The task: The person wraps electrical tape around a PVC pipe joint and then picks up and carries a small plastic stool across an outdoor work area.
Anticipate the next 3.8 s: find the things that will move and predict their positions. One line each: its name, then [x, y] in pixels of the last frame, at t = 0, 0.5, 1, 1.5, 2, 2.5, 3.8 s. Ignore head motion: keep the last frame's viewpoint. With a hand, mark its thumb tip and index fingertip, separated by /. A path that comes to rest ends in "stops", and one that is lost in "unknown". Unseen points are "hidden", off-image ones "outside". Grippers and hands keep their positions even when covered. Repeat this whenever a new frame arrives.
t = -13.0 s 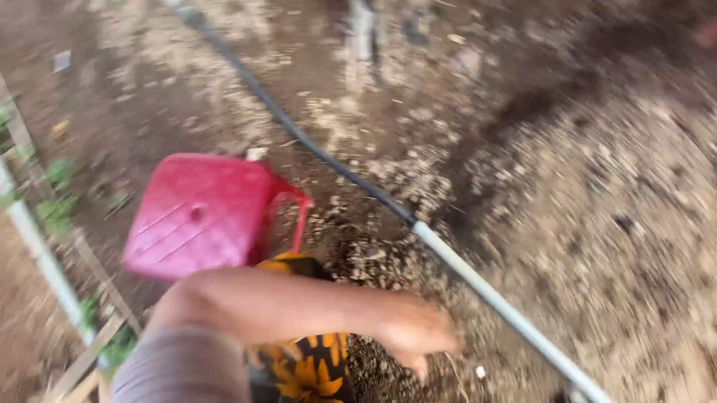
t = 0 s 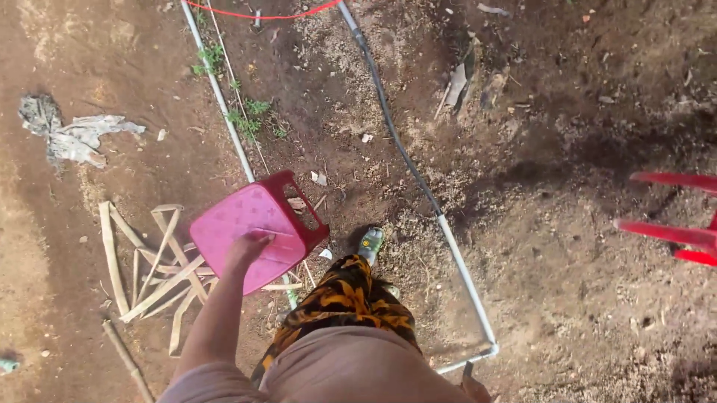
small pink-red plastic stool: [255, 233] [276, 235] [267, 210] [302, 148] [299, 148] [339, 118] outside
small dark hand tool: hidden hidden outside [474, 315] [469, 296] [466, 281] hidden
left hand: [277, 241]/[271, 239] [289, 236]/[277, 240] [286, 210]/[275, 212] [313, 165]/[310, 163] [314, 171]/[301, 163] [354, 143]/[341, 132] outside

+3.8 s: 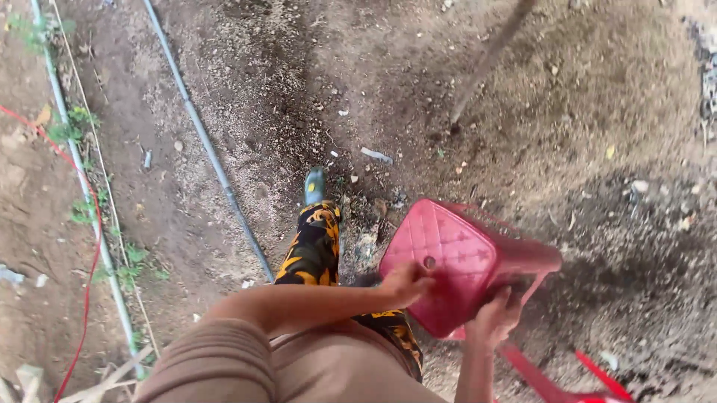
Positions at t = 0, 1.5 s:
small pink-red plastic stool: [457, 269] outside
left hand: [436, 289]/[433, 278] outside
right hand: [507, 290]/[500, 285] outside

